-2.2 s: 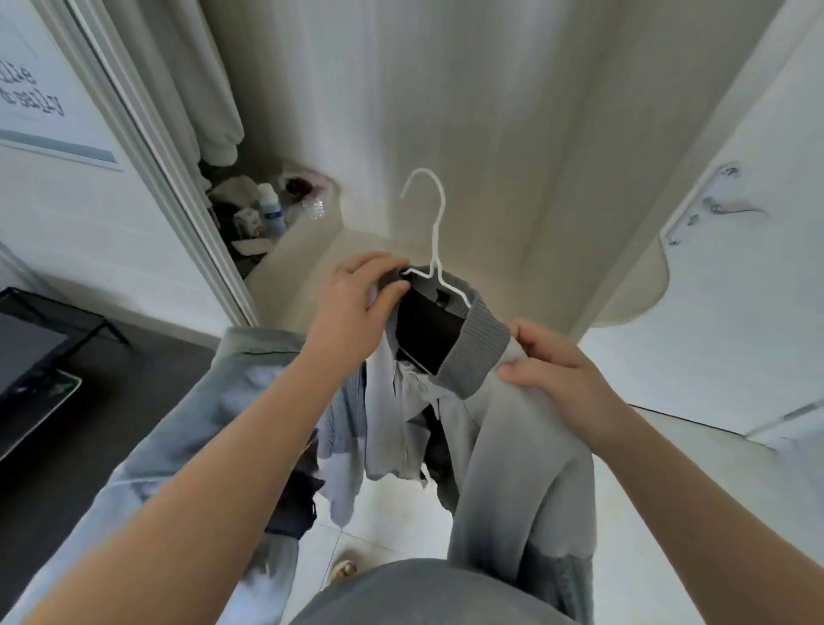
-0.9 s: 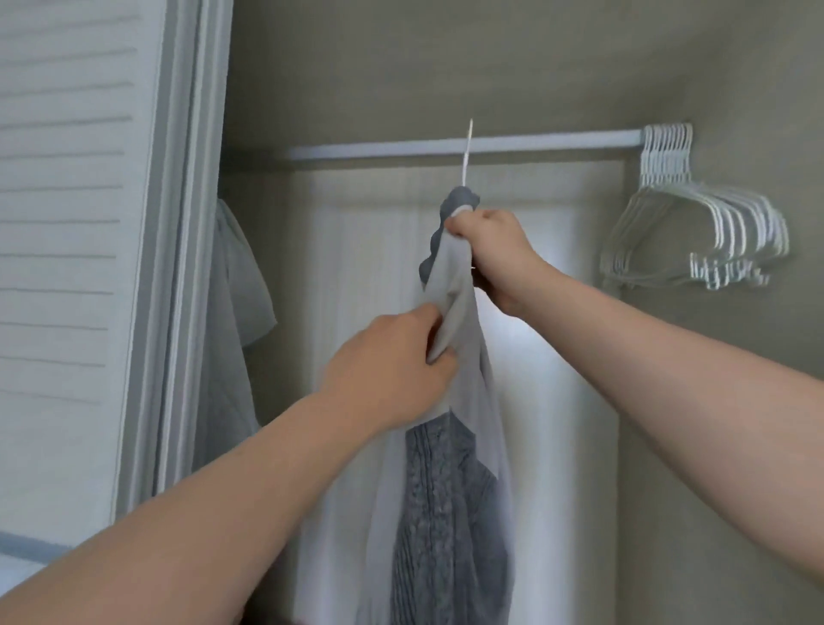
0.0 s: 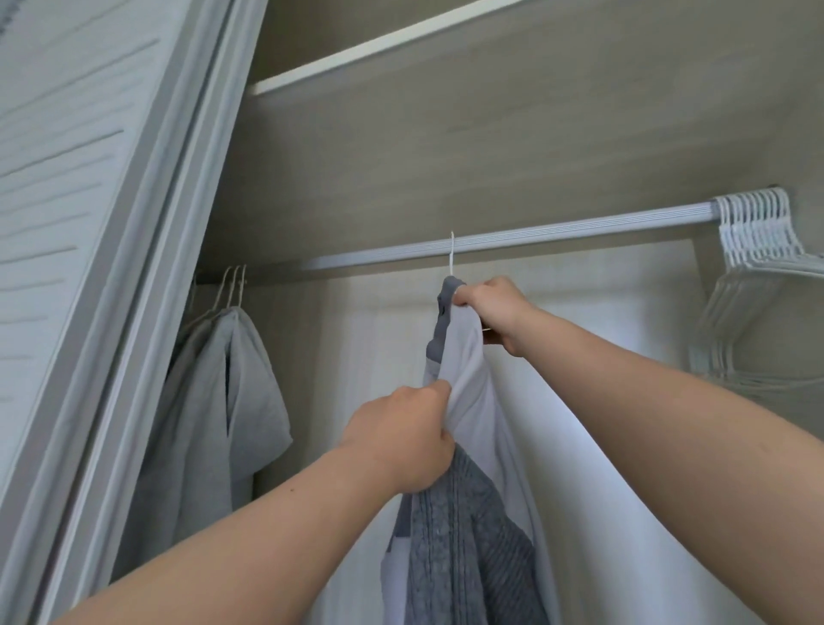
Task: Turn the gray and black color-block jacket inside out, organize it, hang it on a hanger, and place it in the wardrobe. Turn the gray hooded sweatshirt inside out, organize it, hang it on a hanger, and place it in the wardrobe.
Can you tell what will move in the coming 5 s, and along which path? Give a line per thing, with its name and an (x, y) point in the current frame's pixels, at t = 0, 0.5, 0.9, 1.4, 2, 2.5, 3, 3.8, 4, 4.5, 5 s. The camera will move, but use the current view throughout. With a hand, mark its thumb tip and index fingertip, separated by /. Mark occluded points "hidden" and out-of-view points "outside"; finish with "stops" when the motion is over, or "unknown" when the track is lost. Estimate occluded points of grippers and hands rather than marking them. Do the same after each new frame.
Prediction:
gray and black color-block jacket: (466, 496) (441, 575) (395, 586) (286, 573) (242, 563) (280, 624) outside hidden hidden hidden hidden
white wire hanger: (452, 268) (443, 288) (400, 293) (316, 300) (268, 310) (276, 320) hidden hidden hidden hidden hidden
left hand: (440, 423)/(433, 416) (406, 511)/(395, 487) (348, 564)/(345, 537) (227, 552)/(238, 531) (180, 528)/(202, 492) outside/(188, 621) unknown
right hand: (457, 305)/(462, 302) (436, 369)/(443, 348) (422, 363)/(421, 356) (329, 365)/(315, 357) (278, 373)/(271, 350) (266, 490)/(269, 440) unknown

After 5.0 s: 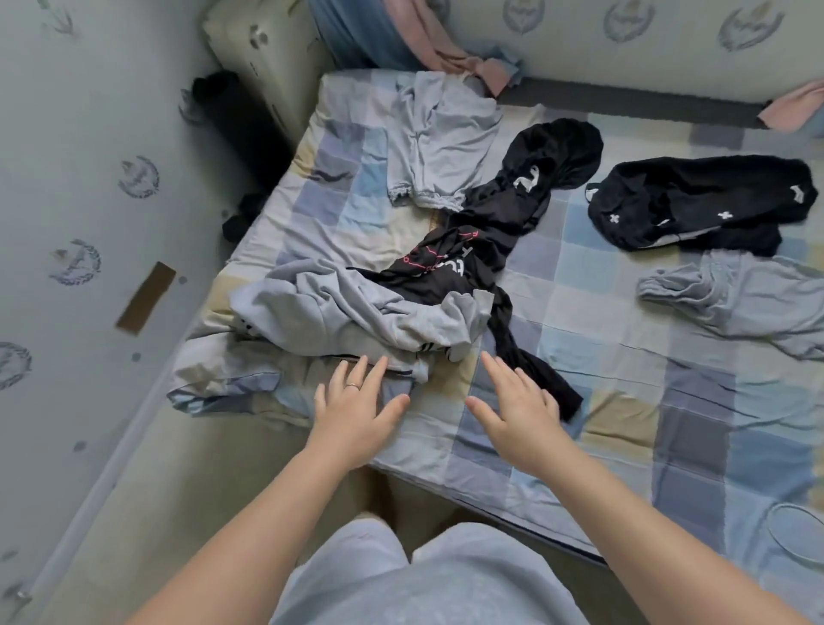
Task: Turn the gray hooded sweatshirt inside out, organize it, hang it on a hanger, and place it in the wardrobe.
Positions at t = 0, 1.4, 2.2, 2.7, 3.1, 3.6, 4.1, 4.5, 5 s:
gray zip-up sweatshirt: (354, 316) (332, 318) (504, 413) (512, 412) (509, 415) (509, 420) (534, 421) (568, 429) (632, 409)
left hand: (401, 392)/(383, 354) (299, 341)/(308, 336) (512, 444)/(518, 446) (494, 464)/(456, 421) (464, 453)/(461, 450) (463, 477)/(458, 481) (496, 419)/(513, 425) (532, 340)/(553, 343) (739, 360)/(736, 303)
right hand: (468, 393)/(482, 348) (346, 330)/(336, 326) (586, 439)/(575, 429) (514, 461)/(539, 431) (510, 485)/(518, 454) (490, 520)/(498, 482) (478, 502)/(505, 469) (637, 442)/(615, 429) outside/(813, 255)

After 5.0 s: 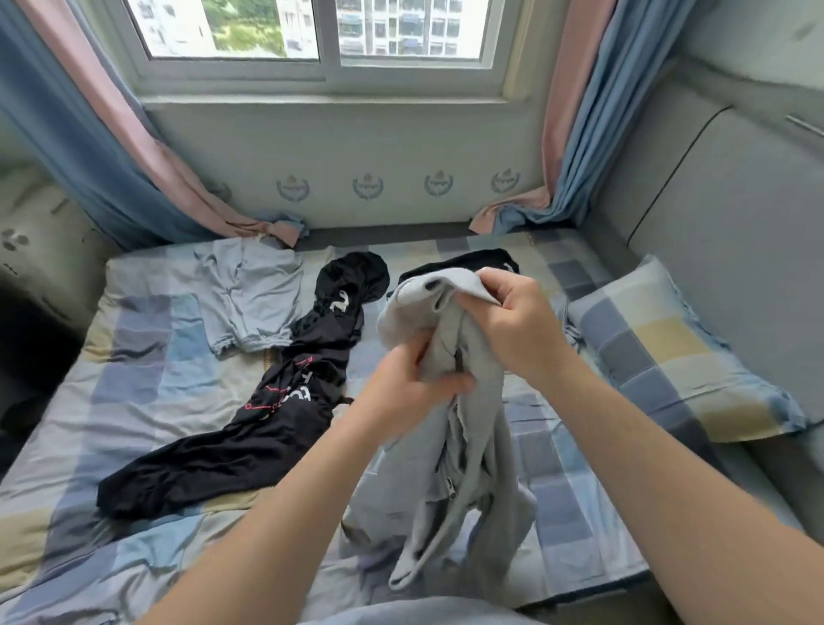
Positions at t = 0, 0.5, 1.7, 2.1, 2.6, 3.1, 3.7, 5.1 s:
gray zip-up sweatshirt: (444, 438) (462, 404) (540, 493) (568, 509) (513, 479) (512, 468) (582, 477) (464, 455)
left hand: (469, 377)/(456, 346) (474, 256)/(475, 284) (538, 408)/(539, 366) (580, 405)/(571, 386) (550, 333)/(537, 338) (442, 310)/(443, 312) (573, 447)/(534, 400) (501, 281)/(500, 304)
right hand: (452, 288)/(463, 311) (479, 360)/(490, 347) (533, 343)/(569, 365) (555, 333)/(581, 347) (538, 448)/(536, 431) (564, 415)/(554, 414) (628, 336)/(609, 305) (483, 422)/(485, 423)

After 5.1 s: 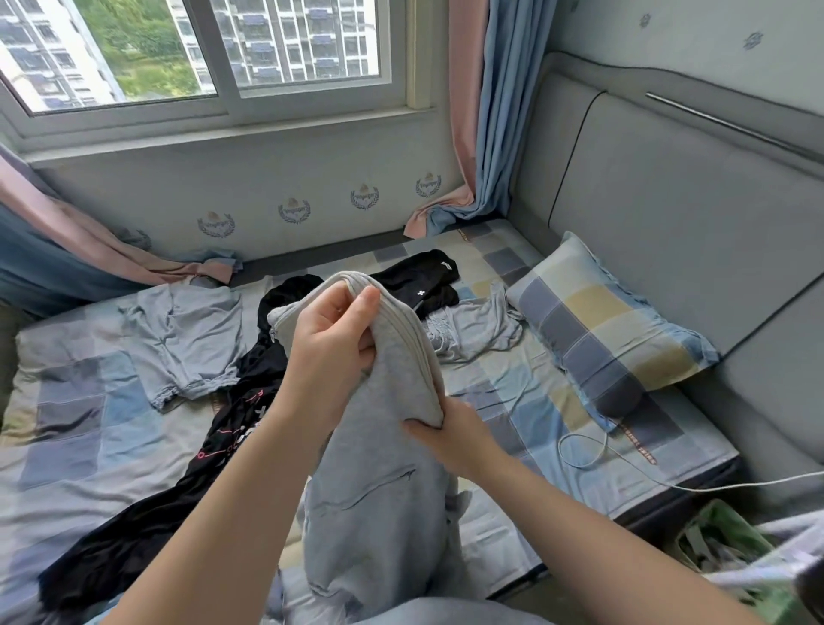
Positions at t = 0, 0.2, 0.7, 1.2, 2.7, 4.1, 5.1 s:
gray zip-up sweatshirt: (380, 457) (392, 451) (470, 474) (450, 421) (410, 466) (363, 454) (411, 499)
left hand: (372, 289)/(381, 310) (340, 291)/(352, 309) (458, 435)/(436, 411) (402, 407)/(411, 430) (355, 463)/(352, 467) (348, 300)/(361, 304) (349, 438)/(352, 445)
right hand: (404, 423)/(408, 422) (434, 435)/(435, 438) (464, 345)/(465, 354) (492, 303)/(491, 305) (450, 348)/(434, 353) (447, 345)/(457, 347) (478, 448)/(472, 442)

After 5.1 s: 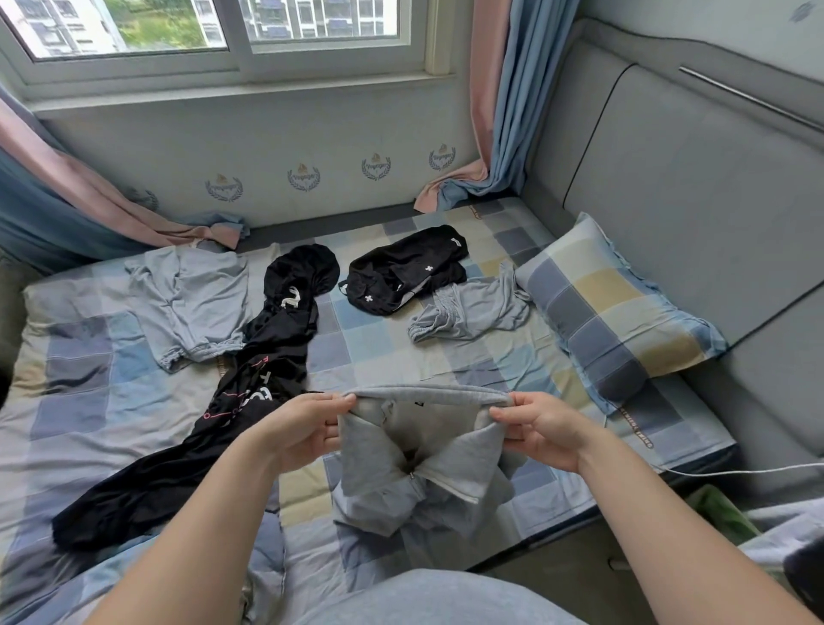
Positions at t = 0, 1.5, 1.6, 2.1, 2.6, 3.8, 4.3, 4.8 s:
gray zip-up sweatshirt: (418, 464) (395, 475) (380, 486) (315, 572) outside hidden hidden hidden
left hand: (359, 402)/(362, 409) (385, 405)/(396, 424) (382, 410)/(390, 430) (332, 492)/(337, 499) outside unknown
right hand: (487, 419)/(480, 413) (437, 424)/(465, 403) (429, 447)/(449, 431) outside outside unknown

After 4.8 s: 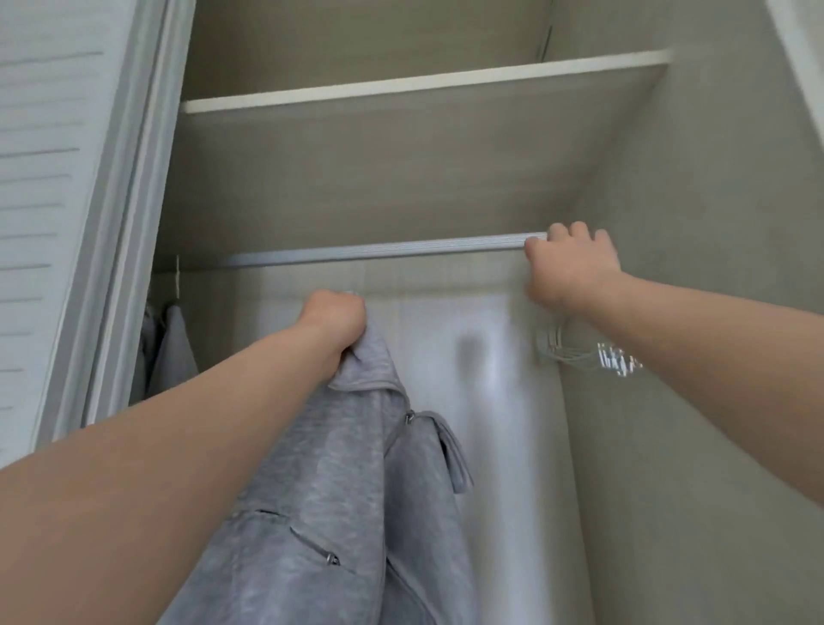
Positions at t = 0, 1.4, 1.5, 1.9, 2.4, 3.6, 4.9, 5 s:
gray zip-up sweatshirt: (354, 509) (343, 518) (323, 524) outside hidden hidden hidden hidden
white wire hanger: hidden (536, 286) (534, 316) (503, 320) hidden hidden hidden hidden
left hand: (356, 304)/(360, 313) (334, 274)/(333, 289) (311, 255)/(313, 270) (135, 116)/(156, 159) unknown
right hand: (542, 276)/(537, 254) (560, 317)/(570, 315) (551, 299)/(561, 306) (534, 232)/(503, 276) unknown

